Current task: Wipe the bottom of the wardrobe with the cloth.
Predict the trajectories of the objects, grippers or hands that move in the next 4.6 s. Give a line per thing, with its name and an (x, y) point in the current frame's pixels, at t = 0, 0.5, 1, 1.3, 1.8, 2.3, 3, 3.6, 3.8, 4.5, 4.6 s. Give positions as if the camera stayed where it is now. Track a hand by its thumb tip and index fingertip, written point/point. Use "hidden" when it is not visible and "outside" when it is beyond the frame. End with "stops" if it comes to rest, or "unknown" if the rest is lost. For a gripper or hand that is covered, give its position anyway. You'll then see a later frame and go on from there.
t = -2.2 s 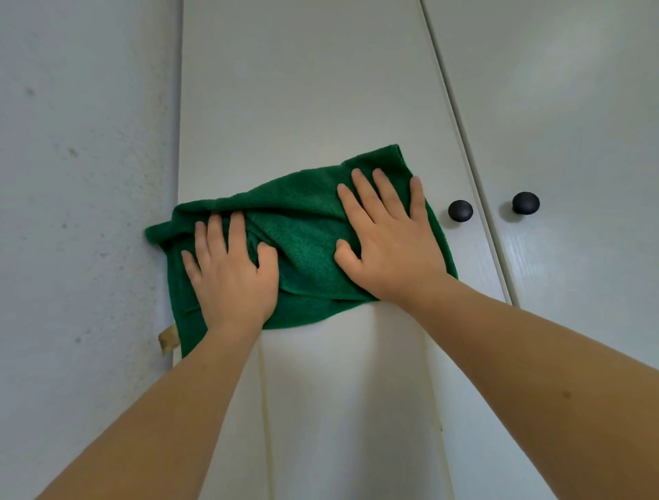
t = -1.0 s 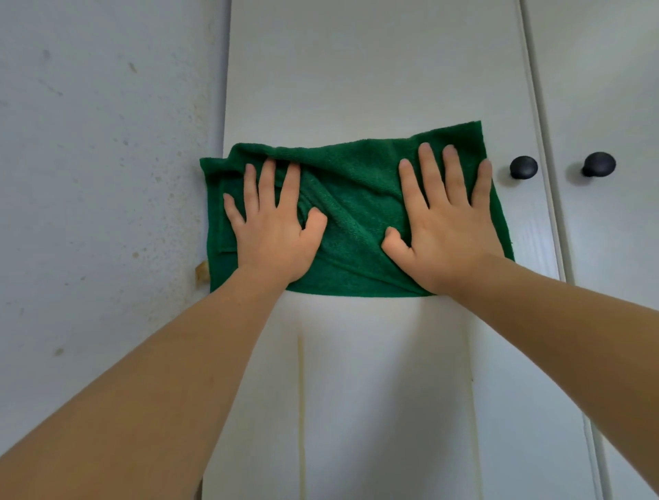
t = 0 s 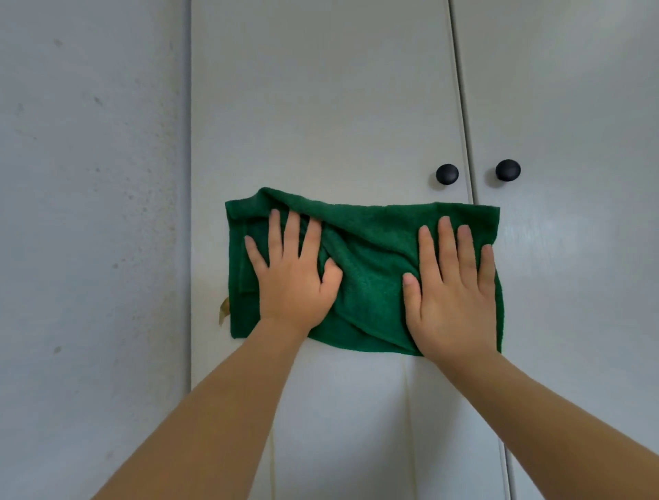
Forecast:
green cloth: (369, 276) (315, 277) (311, 297) (302, 302) (352, 344) (353, 344) (355, 330) (352, 337) (347, 331) (322, 359) (323, 359)
left hand: (330, 259)/(313, 219) (281, 275)/(269, 232) (283, 317)/(273, 269) (249, 324)/(216, 295) (292, 334)/(265, 300) (320, 340)/(297, 299) (318, 339)/(294, 297) (312, 339)/(287, 301) (294, 345)/(261, 310) (274, 365)/(240, 334) (289, 363)/(260, 325)
right hand: (416, 271)/(436, 230) (337, 274)/(349, 225) (339, 284)/(353, 234) (332, 290)/(336, 242) (405, 335)/(420, 295) (379, 329)/(368, 285) (397, 307)/(420, 258) (383, 324)/(396, 271) (385, 326)/(406, 275) (352, 355)/(351, 303) (353, 355)/(353, 301)

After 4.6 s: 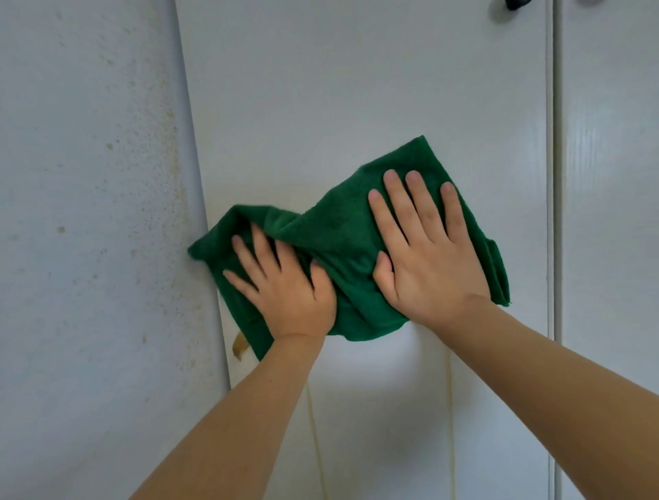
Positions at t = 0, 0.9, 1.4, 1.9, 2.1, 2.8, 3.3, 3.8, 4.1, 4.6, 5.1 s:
green cloth: (350, 253) (341, 278) (332, 273) (398, 298) (399, 305) (384, 322) (385, 318) (385, 327) (384, 328) (347, 327) (352, 346)
left hand: (313, 259)/(279, 223) (311, 302)/(304, 255) (302, 304)/(258, 285) (344, 289)/(308, 246) (343, 285)/(309, 253) (344, 304)/(318, 267) (335, 309)/(310, 276) (346, 321)/(326, 286) (349, 331)/(337, 293) (294, 341)/(262, 305) (312, 350)/(291, 313)
right hand: (384, 245)/(385, 186) (358, 262)/(371, 204) (364, 262)/(367, 207) (447, 297)/(474, 249) (425, 308)/(442, 254) (412, 326)/(415, 273) (421, 311)/(444, 260) (424, 307)/(436, 250) (410, 310)/(429, 252) (389, 323)/(398, 269) (382, 333)/(391, 280)

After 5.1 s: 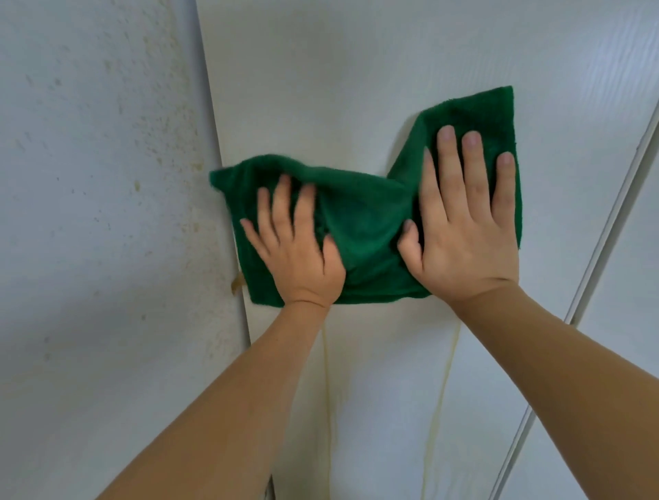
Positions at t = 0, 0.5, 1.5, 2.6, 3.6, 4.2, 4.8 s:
green cloth: (373, 222) (366, 212) (376, 268) (382, 308) (385, 333) (377, 342) (380, 353)
left hand: (327, 224)/(305, 183) (299, 202)/(267, 186) (348, 272)/(333, 230) (344, 278)/(331, 237) (357, 310)/(351, 266) (336, 321)/(320, 282) (334, 333)/(325, 292)
right hand: (410, 208)/(434, 143) (414, 211)/(433, 143) (404, 240)/(414, 178) (424, 296)/(463, 259) (424, 323)/(454, 286) (417, 330)/(439, 292) (414, 345)/(424, 304)

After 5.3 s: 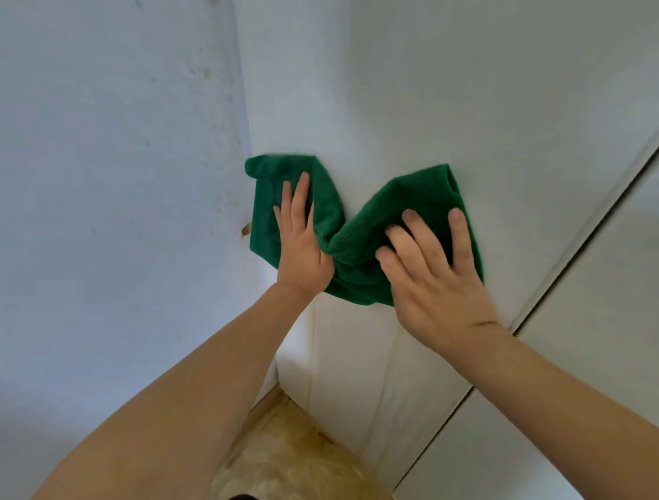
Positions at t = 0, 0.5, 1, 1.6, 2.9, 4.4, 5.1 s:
green cloth: (355, 239) (345, 242) (348, 256) (355, 266) (342, 289) (347, 335) (334, 316)
left hand: (342, 214)/(322, 169) (317, 219)/(296, 184) (322, 218)/(293, 186) (328, 222)/(298, 190) (309, 238)/(287, 206) (325, 339)/(311, 319) (302, 279)/(285, 256)
right hand: (411, 262)/(396, 239) (391, 269)/(389, 250) (394, 266)/(393, 280) (376, 302)/(355, 251) (363, 327)/(359, 292) (360, 354)/(340, 318) (355, 352)/(335, 313)

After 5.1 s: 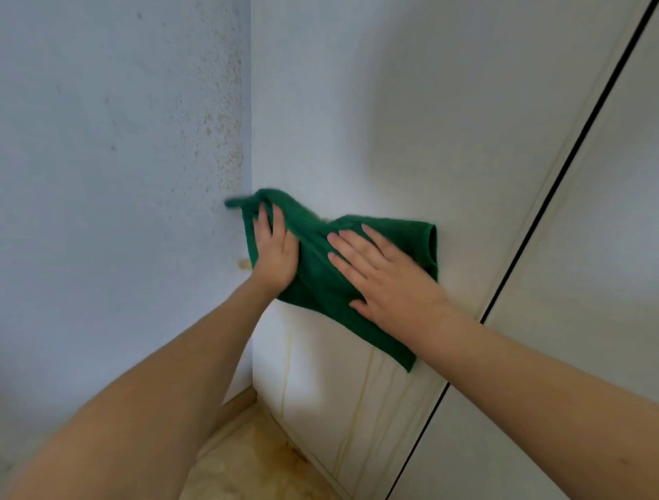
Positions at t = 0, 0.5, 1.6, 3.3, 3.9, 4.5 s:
green cloth: (321, 268) (346, 313) (337, 320) (321, 343) (333, 354) (321, 372)
left hand: (291, 236)/(274, 211) (315, 271)/(300, 248) (318, 278)/(305, 254) (292, 325)/(275, 314) (291, 295)/(274, 278) (299, 308)/(276, 287)
right hand: (341, 295)/(321, 240) (367, 342)/(357, 287) (359, 347)/(348, 294) (344, 361)/(323, 316) (363, 396)/(350, 351) (363, 451)/(347, 388)

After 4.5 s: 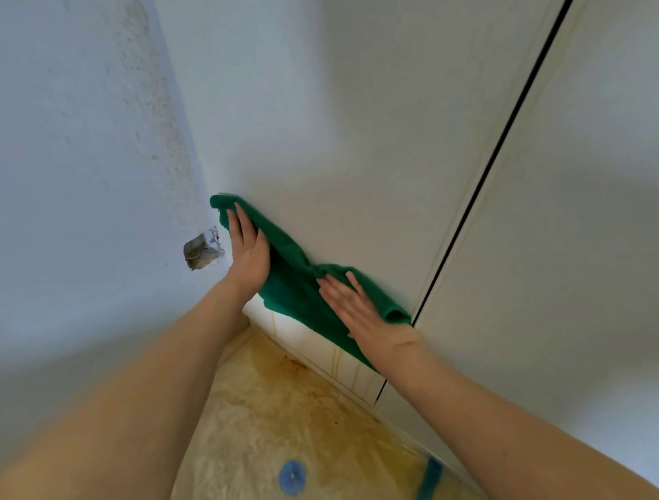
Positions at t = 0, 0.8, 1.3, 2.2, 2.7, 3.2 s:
green cloth: (303, 285) (320, 264) (278, 211) (267, 256) (284, 300) (285, 302)
left hand: (267, 220)/(237, 201) (280, 264)/(255, 232) (256, 236)/(238, 231) (240, 267)/(225, 262) (273, 314)/(267, 315) (265, 317)/(263, 312)
right hand: (356, 350)/(333, 296) (342, 251)/(310, 220) (284, 191)/(258, 158) (260, 239)/(235, 213) (274, 283)/(250, 264) (264, 290)/(243, 274)

